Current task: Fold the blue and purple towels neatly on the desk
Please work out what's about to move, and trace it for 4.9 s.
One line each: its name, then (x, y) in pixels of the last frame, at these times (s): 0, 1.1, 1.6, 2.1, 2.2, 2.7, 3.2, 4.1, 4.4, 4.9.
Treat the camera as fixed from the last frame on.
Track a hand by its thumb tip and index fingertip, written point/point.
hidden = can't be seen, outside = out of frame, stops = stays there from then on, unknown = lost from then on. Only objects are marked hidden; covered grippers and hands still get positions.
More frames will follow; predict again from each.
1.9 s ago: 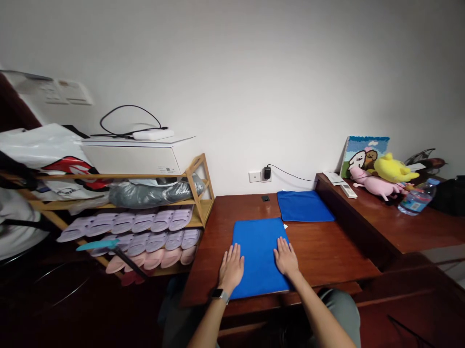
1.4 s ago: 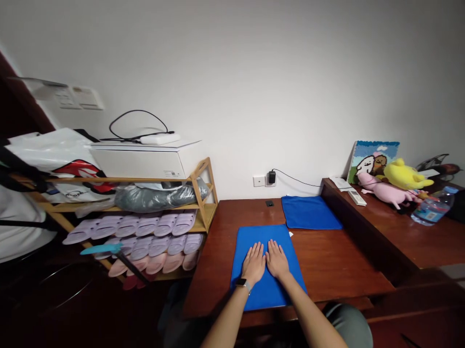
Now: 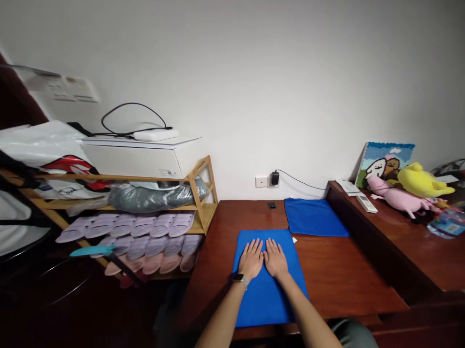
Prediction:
left hand: (261, 253)/(263, 242) (246, 241)/(246, 229) (244, 259)/(244, 247) (250, 283)/(248, 265) (239, 282)/(237, 265) (259, 282)/(258, 265) (265, 282)/(263, 266) (245, 275)/(244, 260) (254, 259)/(254, 246) (239, 246)/(238, 236)
right hand: (265, 251)/(266, 241) (282, 239)/(286, 231) (289, 253)/(293, 243) (280, 277)/(282, 262) (288, 274)/(290, 259) (268, 279)/(269, 263) (269, 283)/(270, 266) (283, 268)/(286, 255) (273, 254)/(274, 243) (283, 241)/(285, 232)

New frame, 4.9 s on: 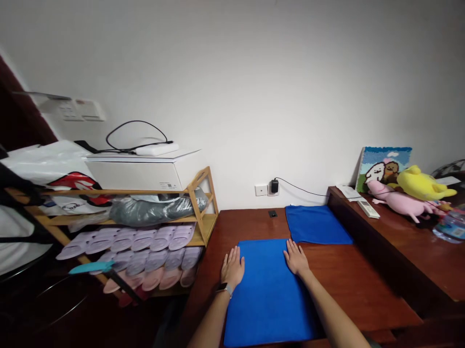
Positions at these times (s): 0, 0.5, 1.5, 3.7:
blue towel with white tag: (269, 290) (264, 303) (288, 299) (331, 246)
stack of blue and purple towels: (317, 224) (317, 224) (317, 224) (333, 253)
left hand: (241, 257)/(240, 247) (228, 292)/(231, 276) (263, 254)/(258, 257) (240, 267)/(242, 259)
right hand: (286, 250)/(288, 241) (301, 306)/(296, 287) (330, 275)/(331, 277) (343, 252)/(340, 252)

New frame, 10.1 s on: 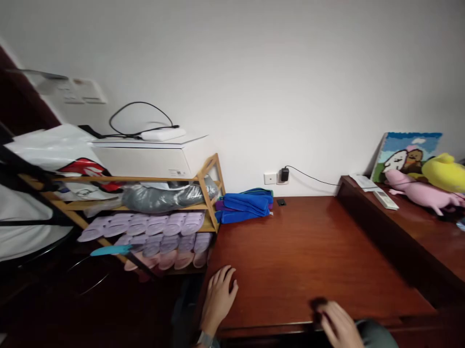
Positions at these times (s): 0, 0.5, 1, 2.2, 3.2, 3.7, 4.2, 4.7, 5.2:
blue towel with white tag: (246, 204) (246, 204) (246, 204) (296, 252) (314, 311) (284, 291) (293, 281) (289, 286) (292, 278)
left hand: (231, 280)/(235, 270) (235, 277)/(237, 267) (233, 280)/(237, 269) (232, 284)/(237, 270) (303, 255)/(298, 255) (226, 237)/(231, 236) (218, 250)/(217, 246) (221, 269)/(226, 261) (245, 250)/(243, 240)

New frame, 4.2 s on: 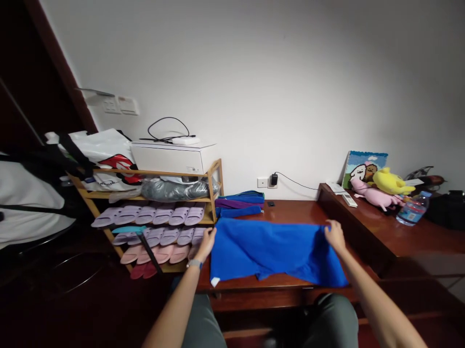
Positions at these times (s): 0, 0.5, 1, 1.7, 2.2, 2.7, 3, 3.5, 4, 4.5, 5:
blue towel with white tag: (275, 251) (273, 262) (276, 259) stops
left hand: (218, 232)/(217, 231) (218, 252)/(222, 247) (238, 239)/(237, 232) (250, 236)/(249, 228) (245, 235)/(243, 227) (257, 233)/(256, 226) (260, 236)/(258, 228) (243, 236)/(242, 228) (225, 265)/(222, 254) (239, 255)/(240, 245) (264, 235)/(263, 228)
right hand: (325, 227)/(322, 223) (315, 252)/(314, 248) (311, 237)/(311, 233) (295, 236)/(294, 229) (308, 237)/(308, 231) (294, 231)/(293, 225) (289, 235)/(289, 228) (305, 237)/(307, 231) (323, 263)/(324, 253) (315, 250)/(312, 243) (282, 234)/(281, 227)

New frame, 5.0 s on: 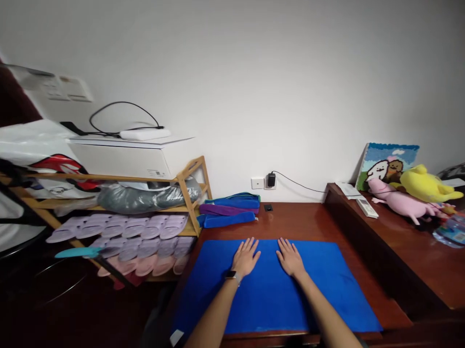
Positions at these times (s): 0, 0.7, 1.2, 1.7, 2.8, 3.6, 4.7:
left hand: (258, 252)/(257, 241) (240, 248)/(242, 239) (223, 251)/(221, 240) (218, 251)/(215, 240) (218, 252)/(214, 242) (212, 252)/(209, 241) (218, 290)/(220, 273)
right hand: (280, 251)/(280, 240) (295, 249)/(295, 239) (316, 252)/(317, 242) (329, 252)/(332, 244) (329, 252)/(332, 245) (320, 251)/(322, 241) (310, 288)/(308, 271)

